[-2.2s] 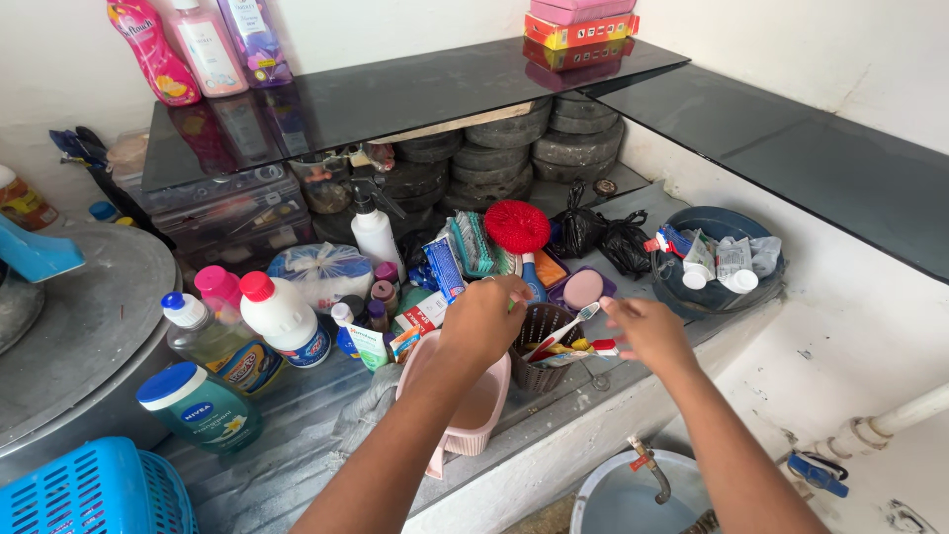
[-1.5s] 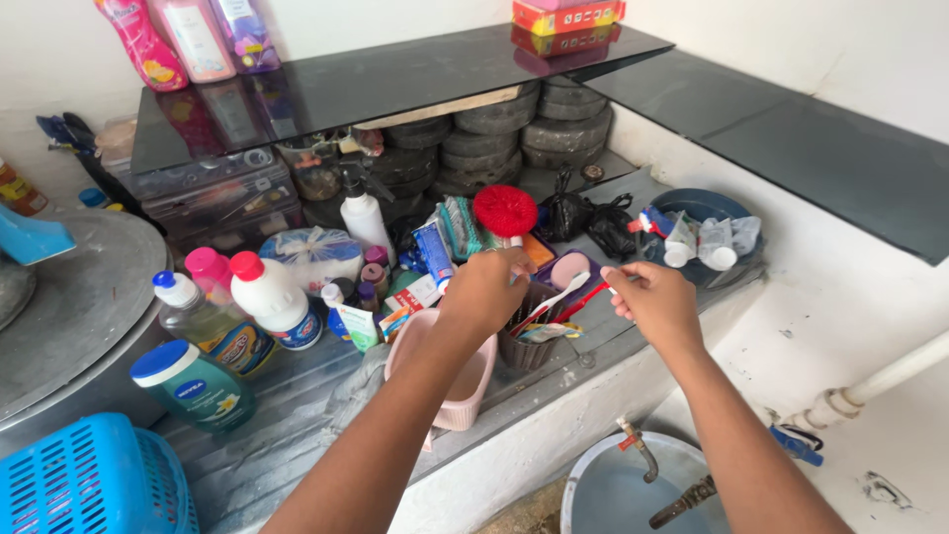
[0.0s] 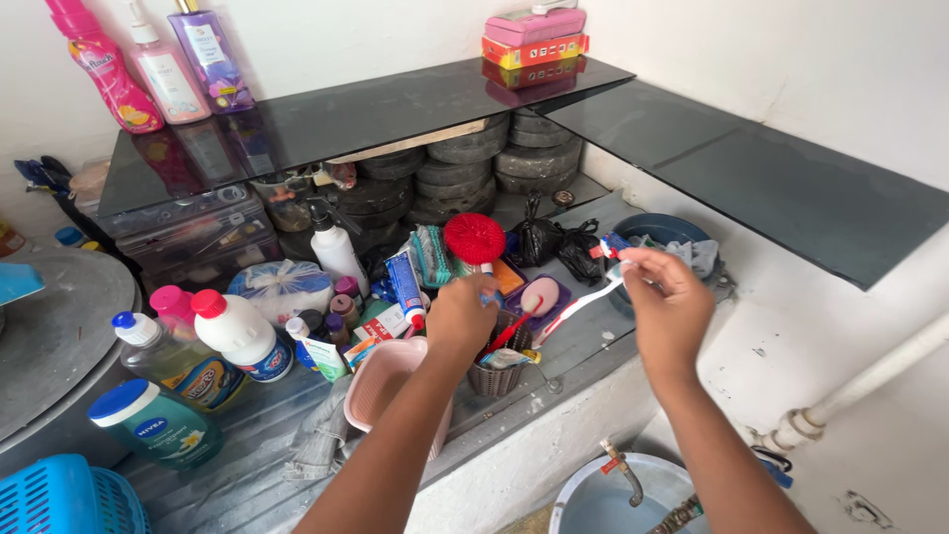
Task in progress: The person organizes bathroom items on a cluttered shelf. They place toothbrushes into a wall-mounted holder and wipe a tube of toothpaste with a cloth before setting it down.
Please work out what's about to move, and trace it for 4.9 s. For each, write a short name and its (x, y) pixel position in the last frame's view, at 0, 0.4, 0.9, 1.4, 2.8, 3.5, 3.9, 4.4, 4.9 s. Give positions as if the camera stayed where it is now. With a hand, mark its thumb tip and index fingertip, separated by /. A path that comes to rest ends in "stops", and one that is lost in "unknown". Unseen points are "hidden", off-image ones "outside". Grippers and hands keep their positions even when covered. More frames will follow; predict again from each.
red and white toothbrush: (578, 307) (700, 312) outside outside outside outside stops
left hand: (491, 304)/(495, 286) (669, 340)/(659, 323) outside/(926, 407) outside outside outside outside outside outside
right hand: (626, 269)/(627, 254) (757, 283)/(769, 260) outside/(874, 403) outside outside outside outside outside outside

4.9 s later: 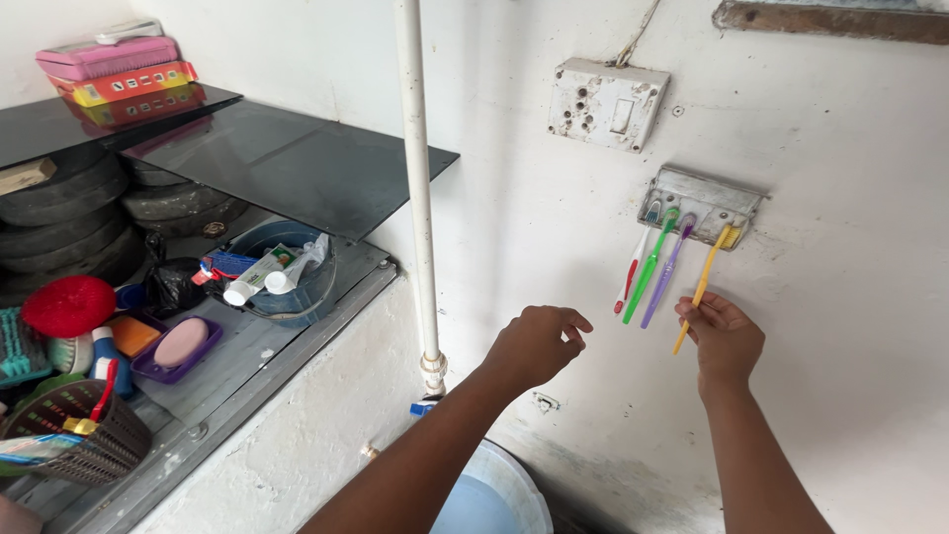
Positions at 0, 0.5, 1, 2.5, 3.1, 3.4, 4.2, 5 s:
red toothbrush: (101, 400) (101, 400) (101, 400) (101, 400) (101, 400) (101, 400) (65, 422) (81, 323)
left hand: (578, 347)/(585, 333) (577, 359)/(584, 345) (570, 362)/(576, 349) (533, 360)/(540, 346) (393, 352)/(397, 349) (290, 346)/(298, 341) (38, 365)/(57, 351) (130, 356)/(130, 336)
right hand: (684, 305)/(692, 298) (691, 305)/(685, 299) (682, 303)/(697, 293) (593, 312)/(595, 317) (404, 338)/(409, 337) (308, 330)/(315, 327) (134, 375)/(158, 353) (177, 331)/(182, 307)

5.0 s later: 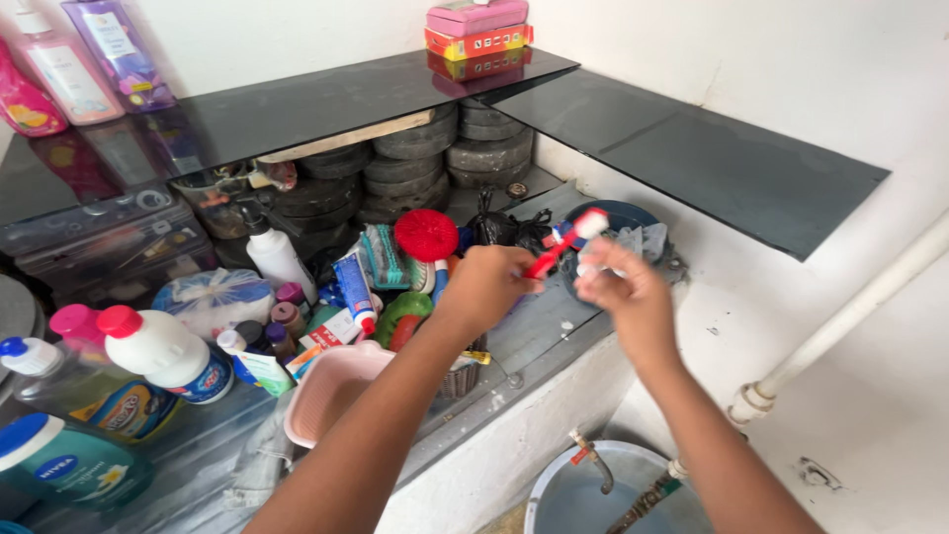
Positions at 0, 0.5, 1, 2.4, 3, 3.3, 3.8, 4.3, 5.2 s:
yellow toothbrush: (473, 356) (509, 334) (641, 287) outside outside outside outside outside outside
red toothbrush: (552, 255) (472, 267) (584, 246) outside outside outside outside outside outside
left hand: (541, 289)/(536, 269) (476, 289)/(468, 272) (590, 288)/(562, 285) outside outside outside outside outside outside
right hand: (585, 278)/(585, 255) (533, 316)/(528, 295) (705, 265)/(692, 247) outside outside outside outside outside outside

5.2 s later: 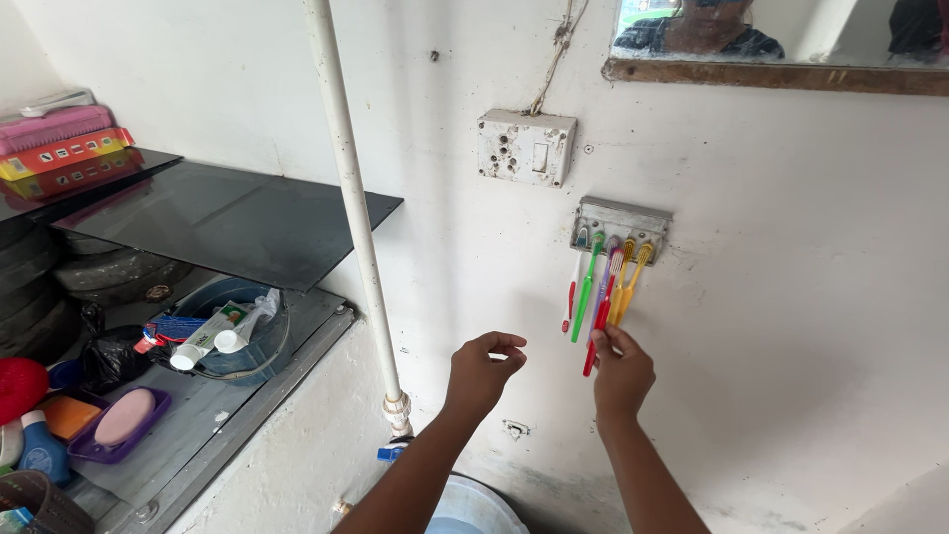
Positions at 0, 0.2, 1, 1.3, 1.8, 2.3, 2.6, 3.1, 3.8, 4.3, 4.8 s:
red toothbrush: (601, 314) (607, 289) (600, 276) (606, 270) (608, 285) (615, 275) (585, 300) (535, 330) (523, 336) (520, 314) (517, 315)
left hand: (521, 357)/(523, 346) (512, 358)/(515, 348) (504, 361)/(509, 351) (505, 361)/(509, 353) (508, 361)/(512, 353) (515, 355)/(519, 346) (534, 339)/(535, 327) (551, 332)/(549, 340) (538, 340)/(536, 345) (534, 313)/(530, 296) (529, 311)/(528, 301)
right hand: (596, 330)/(602, 324) (605, 305)/(612, 300) (595, 293)/(603, 294) (600, 293)/(609, 290) (604, 301)/(608, 297) (607, 295)/(616, 292) (584, 317)/(586, 306) (611, 306)/(631, 299) (615, 310)/(621, 305) (639, 255)/(697, 214) (637, 261)/(636, 211)

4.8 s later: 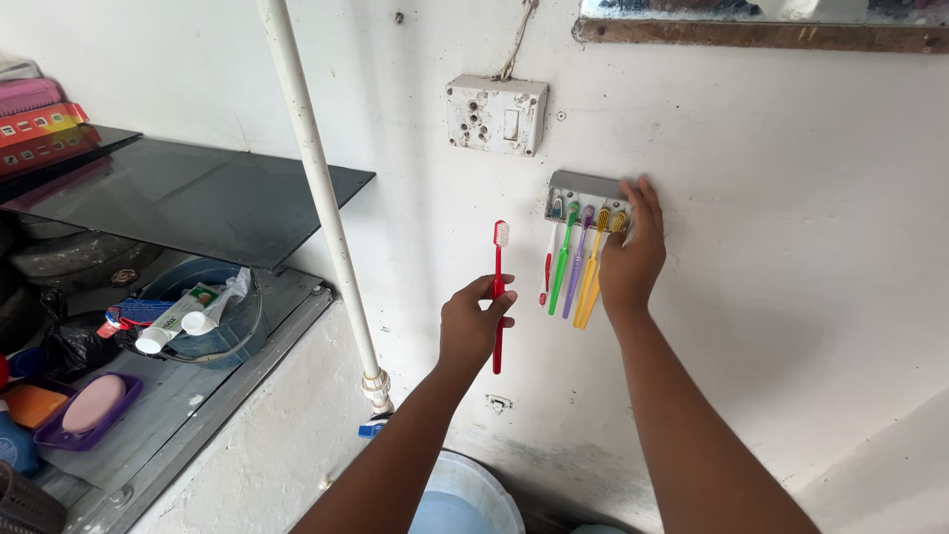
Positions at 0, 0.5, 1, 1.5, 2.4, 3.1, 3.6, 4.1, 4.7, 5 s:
red toothbrush: (498, 297) (501, 306) (498, 331) (404, 365) (153, 376) (98, 466) (125, 464) (65, 510) outside outside
grey toothbrush holder lid: (592, 185) (590, 206) (607, 226) (607, 226) hidden hidden hidden hidden hidden hidden
left hand: (511, 293)/(510, 283) (512, 303)/(512, 292) (504, 338)/(500, 334) (373, 385)/(367, 375) outside outside outside outside outside outside
right hand: (624, 238)/(623, 184) (604, 286)/(614, 218) (538, 339)/(533, 322) (355, 383)/(363, 368) outside (25, 469)/(65, 454) (99, 440)/(109, 429) (62, 527)/(32, 508) outside outside

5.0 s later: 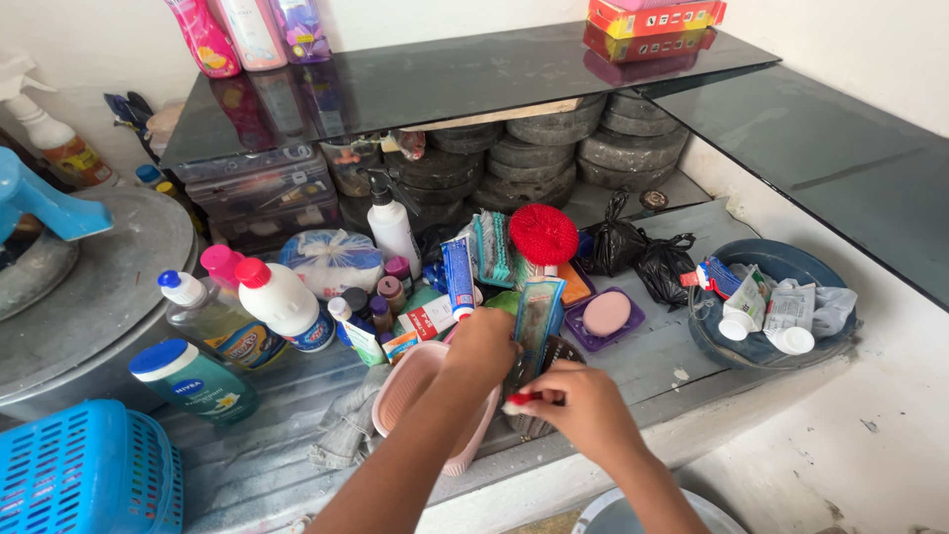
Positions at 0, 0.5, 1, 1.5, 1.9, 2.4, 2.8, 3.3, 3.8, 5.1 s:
red toothbrush: (531, 398) (559, 366) outside outside outside outside outside outside outside hidden
blue toothbrush packet: (535, 323) (537, 340) outside outside outside outside outside outside outside hidden
brown woven plastic cup: (540, 392) (540, 392) (531, 403) (565, 338) (602, 233) (891, 144) outside outside outside hidden
left hand: (515, 350)/(505, 339) (503, 354)/(506, 345) (501, 350)/(505, 347) (532, 335)/(531, 297) (573, 181)/(555, 209) (819, 103)/(787, 122) outside outside outside (373, 321)/(388, 313)
right hand: (520, 409)/(525, 392) (559, 343)/(564, 348) (567, 378)/(572, 374) (615, 289)/(615, 288) (618, 239)/(645, 198) (884, 156)/(945, 130) outside outside outside (470, 302)/(473, 291)

